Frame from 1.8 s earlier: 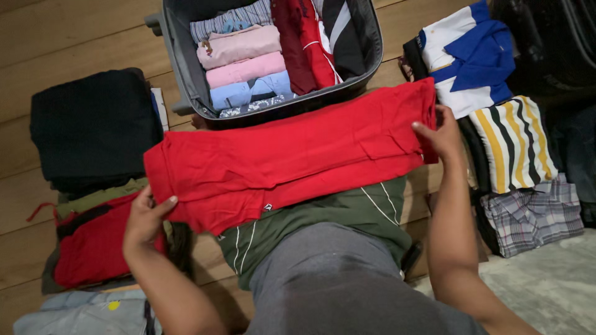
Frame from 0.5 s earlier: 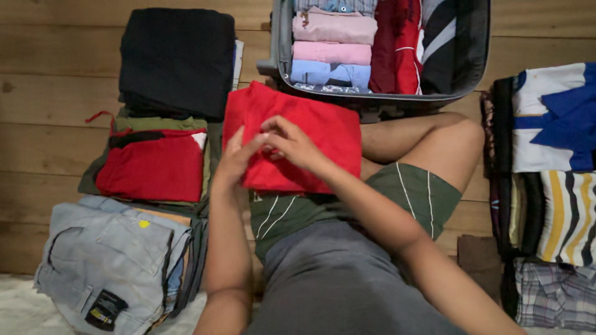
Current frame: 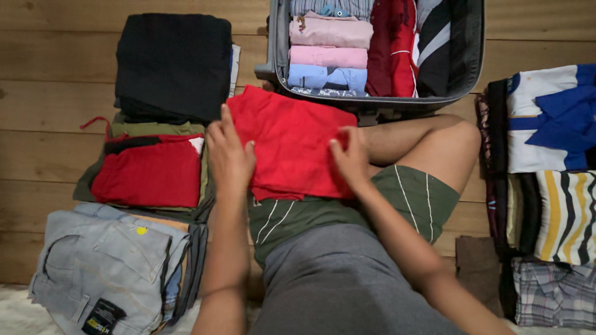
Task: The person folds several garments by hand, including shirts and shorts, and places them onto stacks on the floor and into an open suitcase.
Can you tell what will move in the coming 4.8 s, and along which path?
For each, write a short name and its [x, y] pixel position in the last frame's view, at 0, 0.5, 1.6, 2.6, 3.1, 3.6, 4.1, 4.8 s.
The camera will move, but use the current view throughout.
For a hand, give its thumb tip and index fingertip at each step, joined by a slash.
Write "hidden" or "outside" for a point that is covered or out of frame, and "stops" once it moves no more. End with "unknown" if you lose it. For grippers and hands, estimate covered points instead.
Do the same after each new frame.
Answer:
red polo shirt: [291, 144] [302, 145] [266, 142] [225, 150] [268, 148] [268, 147] [312, 137] outside
left hand: [250, 141]/[232, 104] [289, 177]/[307, 108] [235, 158]/[222, 151] [227, 205]/[197, 164] [219, 155]/[216, 150] [235, 176]/[221, 157] [275, 151]/[247, 114] [583, 86]/outside
right hand: [333, 141]/[342, 132] [362, 139]/[356, 128] [258, 121]/[265, 119] [276, 184]/[260, 149] [307, 135]/[309, 121] [311, 148]/[320, 132] [359, 157]/[360, 133] [574, 179]/outside

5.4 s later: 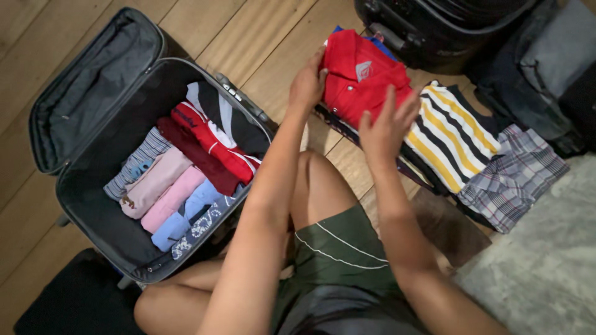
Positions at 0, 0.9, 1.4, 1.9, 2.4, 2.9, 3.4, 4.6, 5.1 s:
maroon button shirt: [197, 155] [197, 155] [197, 155] [197, 155] [197, 144] [173, 160] [190, 211] [262, 225] [296, 205]
left hand: [326, 71]/[321, 46] [192, 184]/[181, 170] [189, 210]/[180, 197] [212, 162]/[202, 163] [210, 153]/[184, 158] [173, 187]/[172, 165] [187, 281]/[194, 235] [195, 304]/[183, 265] [254, 262]/[231, 245]
right hand: [366, 112]/[391, 85] [334, 92]/[343, 81] [239, 186]/[239, 173] [238, 185]/[240, 178] [240, 182]/[242, 176] [236, 185]/[239, 176] [195, 208]/[182, 218] [308, 159]/[286, 154] [344, 146]/[322, 142]

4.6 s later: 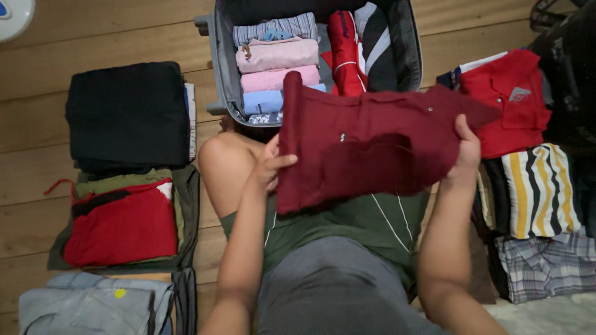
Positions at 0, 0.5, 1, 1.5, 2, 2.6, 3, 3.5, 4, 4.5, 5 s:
maroon button shirt: [372, 144] [390, 156] [375, 161] [353, 169] [325, 178] [323, 173] [316, 174] [275, 185] [351, 170] [358, 164] [363, 167]
left hand: [296, 158]/[297, 128] [328, 173]/[313, 150] [311, 165]/[292, 139] [251, 175]/[264, 160] [203, 193]/[185, 161] [200, 175]/[212, 171] [189, 184]/[198, 177] [137, 219]/[91, 159] [358, 200]/[336, 132] [309, 164]/[296, 139] [309, 178]/[288, 150]
right hand: [463, 114]/[439, 102] [484, 129]/[457, 119] [428, 178]/[452, 138] [420, 189]/[440, 160] [407, 190]/[420, 160] [407, 188]/[418, 153] [407, 187]/[427, 155] [292, 195]/[287, 173] [365, 135]/[343, 130] [377, 160]/[391, 119] [405, 156]/[401, 128]

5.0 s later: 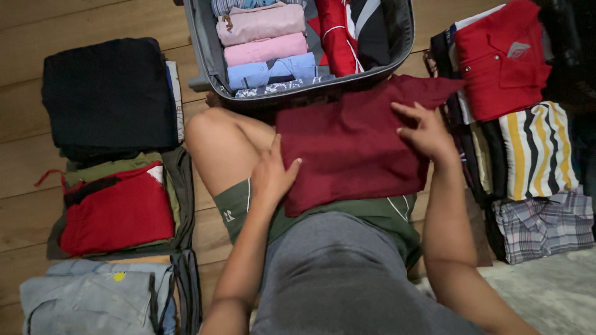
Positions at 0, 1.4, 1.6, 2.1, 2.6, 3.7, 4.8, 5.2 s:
red polo shirt: [502, 60] [502, 60] [502, 60] [502, 60] [502, 60] [502, 60] [511, 55] [452, 26]
maroon button shirt: [356, 147] [355, 145] [352, 143] [396, 126] [410, 128] [430, 133] outside [579, 53]
left hand: [300, 161]/[277, 134] [303, 172]/[274, 128] [303, 177]/[282, 128] [413, 152]/[371, 92] [406, 205]/[422, 168] [390, 124]/[386, 105] [506, 58]/[494, 49] [423, 36]/[438, 24]
right hand: [399, 132]/[393, 102] [333, 158]/[337, 128] [326, 163]/[330, 137] [420, 125]/[397, 118] [427, 132]/[434, 106] [446, 147]/[451, 119] [593, 171]/outside outside

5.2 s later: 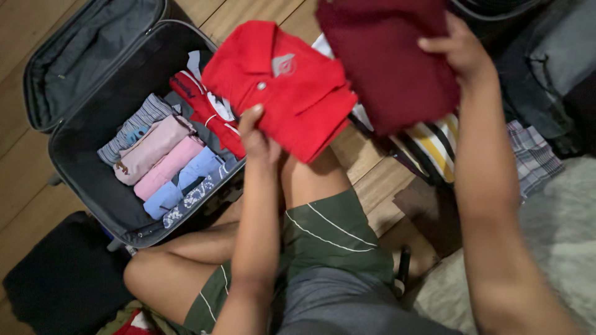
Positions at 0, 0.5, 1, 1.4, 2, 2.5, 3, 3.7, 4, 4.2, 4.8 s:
red polo shirt: [277, 88] [270, 111] [397, 94] [437, 125] [452, 117] stops
maroon button shirt: [391, 58] [348, 57] [361, 60] stops
red and white shirt: [207, 112] [207, 112] [207, 112] [207, 112] [207, 112] [207, 112] [224, 102] [221, 107] [187, 99] [162, 120] [159, 207]
left hand: [259, 110]/[271, 87] [251, 143]/[262, 111] [376, 122]/[376, 97] [408, 107]/[403, 95] [414, 106]/[405, 85] [333, 119]/[330, 103] [234, 108]/[224, 116] [218, 101]/[223, 103] [190, 109]/[188, 97] [173, 133]/[158, 118] [166, 229]/[145, 207]
right hand: [424, 48]/[413, 13] [370, 48]/[370, 29] [429, 133]/[454, 113] [461, 144]/[484, 133] [450, 130]/[486, 112] [418, 116]/[446, 96] [257, 167]/[254, 139] [258, 162]/[248, 139] [258, 166]/[254, 141] [259, 159]/[260, 140] [213, 191]/[213, 155]

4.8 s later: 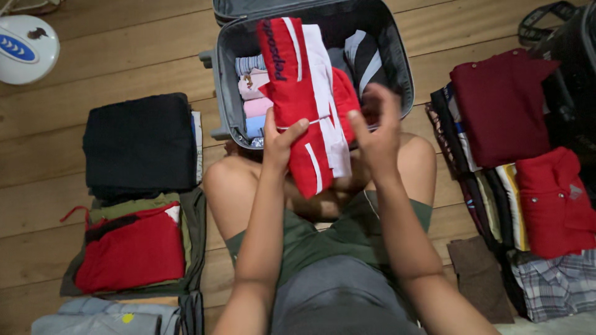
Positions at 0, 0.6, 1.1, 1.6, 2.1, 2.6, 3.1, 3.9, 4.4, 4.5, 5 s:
red and white shirt: [305, 104] [332, 121] [326, 138] [331, 143] [357, 158] [331, 179] [329, 186] [314, 184] [308, 183] [308, 184] [281, 186]
left hand: [305, 122]/[292, 100] [316, 159]/[293, 121] [303, 169]/[307, 134] [308, 172]/[313, 140] [272, 166]/[294, 157] [224, 192]/[227, 160] [228, 198]/[232, 180] [213, 195]/[189, 189] [199, 194]/[189, 183] [186, 192]/[179, 182] [144, 188]/[146, 167]
right hand: [352, 118]/[371, 91] [350, 127]/[328, 105] [381, 141]/[377, 115] [342, 156]/[342, 130] [412, 155]/[410, 120] [426, 172]/[428, 148] [424, 185]/[425, 165] [422, 176]/[427, 157] [419, 172]/[421, 152] [420, 174]/[422, 153] [429, 171]/[435, 153]

